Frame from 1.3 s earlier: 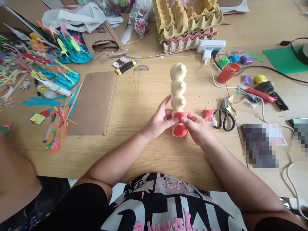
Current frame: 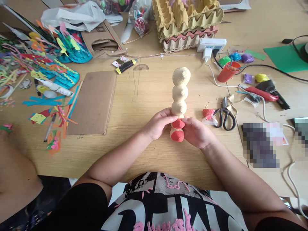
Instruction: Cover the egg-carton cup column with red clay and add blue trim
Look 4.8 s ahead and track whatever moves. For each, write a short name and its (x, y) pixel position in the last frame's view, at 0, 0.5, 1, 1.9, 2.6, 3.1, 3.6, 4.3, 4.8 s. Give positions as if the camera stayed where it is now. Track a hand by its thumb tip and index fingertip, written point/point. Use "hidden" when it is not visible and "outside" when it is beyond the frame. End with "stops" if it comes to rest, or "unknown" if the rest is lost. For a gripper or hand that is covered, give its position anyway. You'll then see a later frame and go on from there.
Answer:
left hand: (179, 115)/(181, 114) (179, 115)/(181, 113) (179, 119)/(177, 115) (178, 115)/(177, 114) (180, 117)/(177, 114) (178, 108)/(174, 107) (183, 118)/(175, 106) (179, 113)/(175, 113) (185, 122)/(180, 109)

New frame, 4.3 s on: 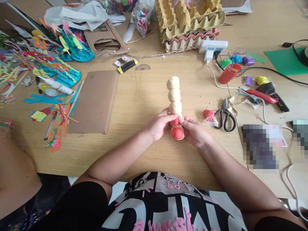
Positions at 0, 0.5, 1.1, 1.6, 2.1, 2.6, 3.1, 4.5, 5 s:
egg-carton cup column with red clay end: (176, 108) (177, 107) (177, 107) (179, 104) (181, 101) (181, 101) (180, 102) (182, 102) (185, 103)
left hand: (180, 113)/(176, 113) (186, 122)/(181, 110) (179, 112)/(179, 107) (181, 118)/(177, 99) (177, 114)/(177, 97) (176, 111)/(177, 99) (175, 110)/(177, 101) (179, 115)/(179, 100) (183, 122)/(185, 106)
right hand: (179, 118)/(176, 122) (182, 115)/(182, 123) (185, 114)/(179, 119) (187, 115)/(181, 118) (189, 115)/(181, 118) (192, 110)/(179, 117) (189, 114)/(181, 120) (185, 118)/(181, 119) (188, 113)/(183, 118)

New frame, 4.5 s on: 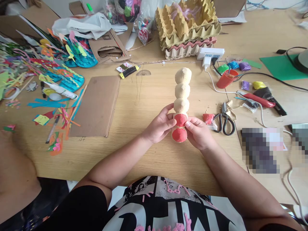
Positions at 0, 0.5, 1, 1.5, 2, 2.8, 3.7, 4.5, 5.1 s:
left hand: (178, 119)/(179, 104) (183, 126)/(184, 110) (178, 114)/(179, 113) (183, 120)/(181, 112) (185, 126)/(180, 108) (179, 118)/(184, 109) (179, 120)/(182, 109) (179, 115)/(184, 111) (177, 115)/(185, 110)
right hand: (185, 122)/(181, 122) (187, 117)/(182, 122) (184, 116)/(180, 122) (181, 118)/(180, 124) (184, 114)/(180, 121) (186, 113)/(183, 118) (183, 117)/(181, 120) (184, 115)/(180, 119) (187, 114)/(183, 119)

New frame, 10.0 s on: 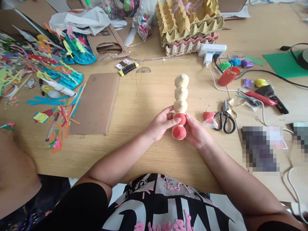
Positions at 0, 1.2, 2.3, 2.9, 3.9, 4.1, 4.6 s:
egg-carton cup column with red clay end: (180, 107) (177, 108) (177, 116) stops
small plastic bag of red clay: (209, 118) (209, 118) (208, 115) (189, 115) (188, 118) (188, 116) (182, 114)
left hand: (182, 118)/(181, 106) (183, 117)/(179, 111) (183, 119)/(177, 110) (180, 119)/(181, 121) (177, 118)/(177, 121) (174, 116)/(174, 119) (178, 121)/(179, 122)
right hand: (186, 111)/(179, 117) (182, 113)/(180, 125) (206, 116)/(208, 114) (190, 113)/(190, 112) (188, 115)/(191, 114) (188, 114)/(193, 111) (180, 121)/(181, 127)

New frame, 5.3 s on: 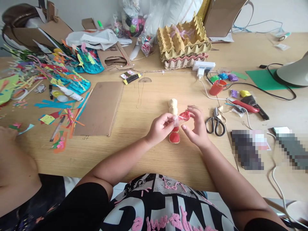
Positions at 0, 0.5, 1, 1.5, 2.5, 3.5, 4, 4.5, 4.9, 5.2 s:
small plastic bag of red clay: (183, 117) (181, 118) (181, 120) (179, 122) (180, 124) (184, 125) (183, 125) (191, 115) (180, 120) (180, 120)
small piece of red clay: hidden hidden hidden hidden hidden hidden hidden (162, 104) (171, 111) (174, 114)
left hand: (178, 121)/(175, 121) (171, 117)/(171, 118) (176, 121)/(178, 120) (177, 122)/(179, 118) (178, 125)/(180, 120) (180, 127)/(180, 122) (178, 125)/(176, 125) (163, 111)/(164, 103) (176, 123)/(171, 107) (176, 123)/(176, 111)
right hand: (179, 126)/(184, 113) (181, 120)/(183, 117) (184, 118)/(182, 120) (180, 120)/(179, 122) (183, 118)/(183, 122) (180, 122)/(184, 124) (182, 120)/(184, 124) (198, 107)/(191, 115) (185, 115)/(181, 119) (182, 117)/(179, 120)

